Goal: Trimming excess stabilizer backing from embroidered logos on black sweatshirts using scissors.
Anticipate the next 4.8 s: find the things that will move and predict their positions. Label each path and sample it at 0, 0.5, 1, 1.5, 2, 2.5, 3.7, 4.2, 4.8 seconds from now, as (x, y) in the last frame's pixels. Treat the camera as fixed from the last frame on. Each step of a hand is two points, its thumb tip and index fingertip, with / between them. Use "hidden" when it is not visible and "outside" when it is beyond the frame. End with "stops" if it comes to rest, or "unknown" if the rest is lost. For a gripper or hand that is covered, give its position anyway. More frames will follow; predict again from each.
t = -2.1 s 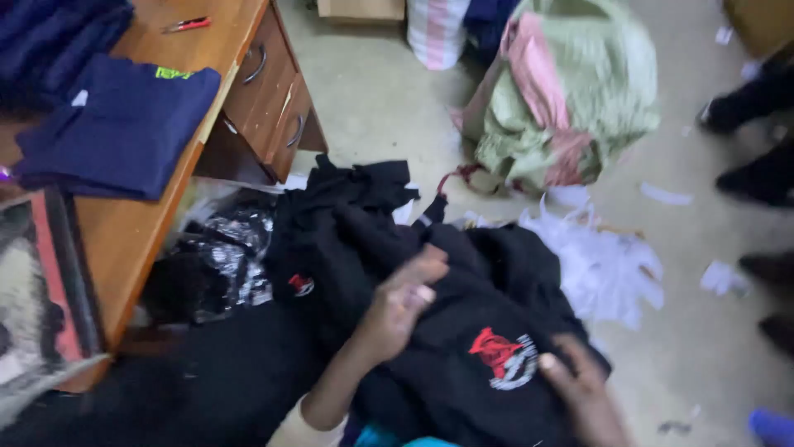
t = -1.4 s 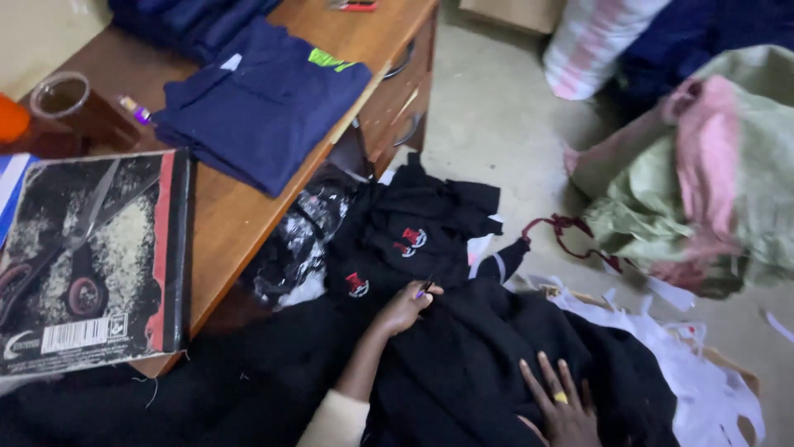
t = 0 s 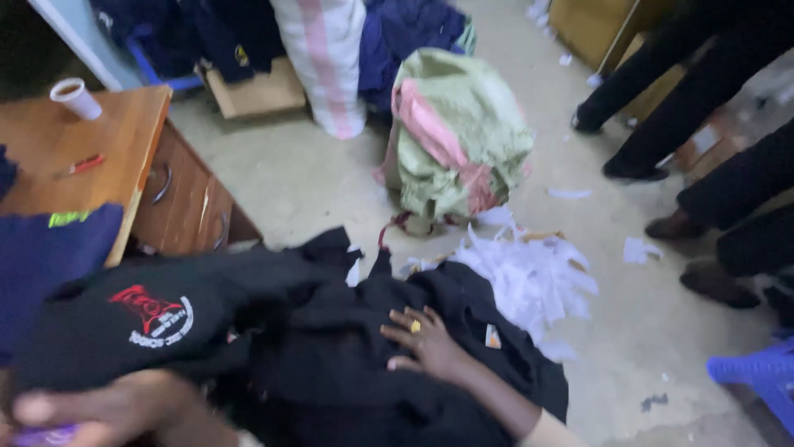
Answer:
purple-handled thread snips: (43, 435) (197, 345) (300, 387) outside (399, 404) (391, 409) (405, 436) (404, 440) (409, 428)
black sweatshirt with red logo: (174, 323) (261, 344) (348, 315) (401, 355) (405, 367) (393, 369) (385, 365) stops
left hand: (27, 404)/(30, 390) (182, 322)/(180, 319) (342, 419)/(332, 376) outside (424, 433)/(403, 385) (389, 408)/(389, 394) (409, 446)/(402, 426) (411, 446)/(403, 425) (406, 440)/(403, 431)
right hand: (391, 369)/(385, 330) (399, 345)/(390, 345) (443, 275)/(397, 279) (516, 370)/(523, 369) (468, 394)/(472, 379) (474, 436)/(455, 400) (471, 394)/(453, 381) (469, 393)/(449, 392) (470, 394)/(449, 399)

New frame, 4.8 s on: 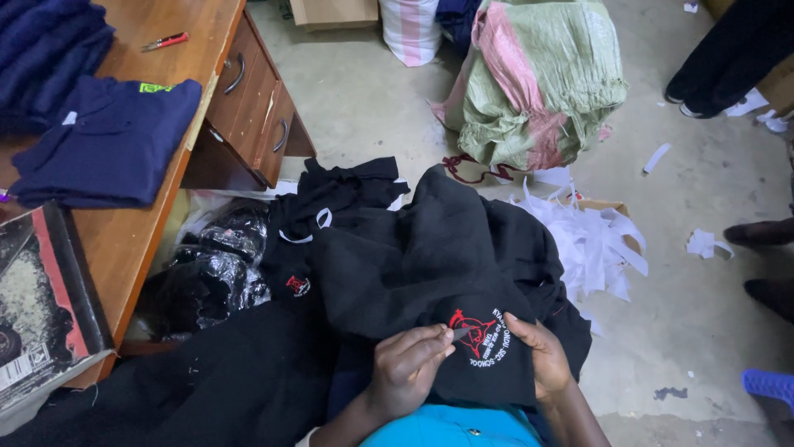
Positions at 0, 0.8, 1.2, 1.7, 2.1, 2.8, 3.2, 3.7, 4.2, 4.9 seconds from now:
purple-handled thread snips: (454, 335) (450, 329) (457, 339) (466, 348) (458, 337) (462, 340) (453, 331) (455, 331) (463, 344) (457, 346)
left hand: (448, 346)/(449, 337) (447, 342)/(445, 331) (448, 357)/(449, 341) (457, 362)/(459, 348) (448, 355)/(449, 338) (450, 354)/(452, 345) (446, 348)/(445, 332) (446, 345)/(448, 332) (454, 360)/(453, 346) (456, 358)/(453, 343)
right hand: (510, 319)/(488, 321) (512, 324)/(485, 326) (515, 317)/(500, 309) (515, 320)/(502, 312) (515, 320)/(502, 313) (513, 323)/(499, 313) (512, 320)/(491, 319) (510, 323)/(489, 312) (518, 317)/(507, 312) (516, 320)/(505, 310)

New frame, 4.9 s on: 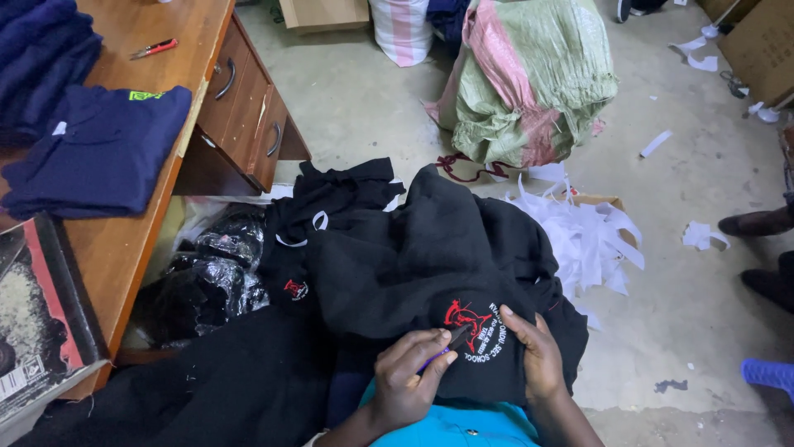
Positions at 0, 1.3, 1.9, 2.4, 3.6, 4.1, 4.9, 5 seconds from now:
purple-handled thread snips: (452, 344) (467, 345) (470, 343) (459, 348) (467, 335) stops
right hand: (511, 315)/(500, 306) (510, 307)/(492, 305) (506, 309)/(489, 311) (506, 318)/(500, 311) (495, 313)/(486, 314) stops

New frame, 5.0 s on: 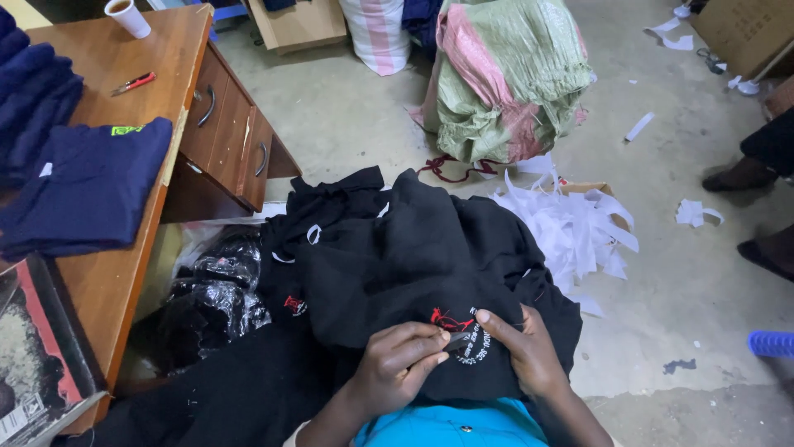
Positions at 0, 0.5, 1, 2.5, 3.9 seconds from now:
left hand: (442, 355)/(446, 342) (445, 353)/(448, 344) (443, 350)/(449, 342) (447, 349)/(455, 341) (450, 362)/(456, 357)

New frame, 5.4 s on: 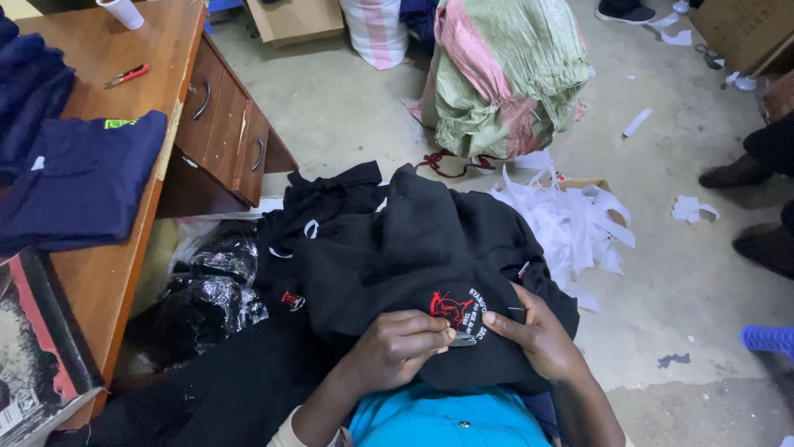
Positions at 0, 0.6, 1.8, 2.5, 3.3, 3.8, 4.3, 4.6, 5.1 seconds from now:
purple-handled thread snips: (459, 339) (458, 339) (461, 332) (447, 334) (431, 337) (433, 328) (432, 328) (416, 319) (389, 304)
left hand: (442, 349)/(452, 339) (441, 344)/(448, 338) (446, 346)/(453, 335) (413, 429)/outside (461, 350)/(447, 292) (455, 346)/(462, 313) (458, 345)/(465, 316) (452, 335)/(465, 315) (453, 333)/(466, 319)
right hand: (485, 318)/(477, 289) (477, 322)/(467, 296) (483, 317)/(474, 293) (511, 282)/(483, 282) (506, 297)/(479, 303) (503, 298)/(489, 298) stops

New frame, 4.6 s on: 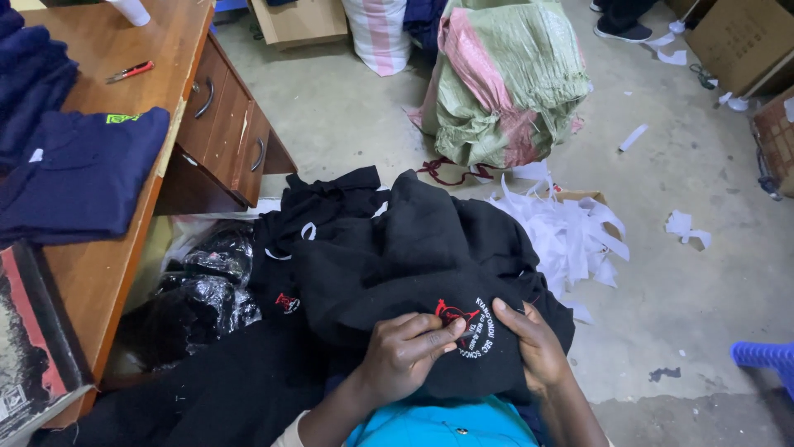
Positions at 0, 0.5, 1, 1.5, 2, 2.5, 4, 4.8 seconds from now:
purple-handled thread snips: (416, 325) (390, 309) (364, 294) (333, 245) hidden hidden (173, 236) hidden
black sweatshirt with red logo: (412, 286) (411, 288) (456, 308) (385, 274) (352, 272) stops
black sweatshirt with red logo: (282, 291) (282, 291) (282, 291) (282, 291) (282, 291) (268, 287) (343, 286) (352, 304)
left hand: (451, 342)/(465, 322) (453, 339)/(465, 326) (375, 292)/(381, 264) (339, 242)/(345, 228) (293, 268)/(287, 278) (277, 298)/(274, 293) (169, 209)/(169, 184) (380, 339)/(395, 325)
right hand: (497, 305)/(474, 301) (497, 309)/(479, 306) (587, 405)/(596, 409) (425, 242)/(416, 218) (379, 263)/(376, 237) (369, 254)/(367, 229) (351, 220)/(340, 238) (461, 357)/(468, 357)

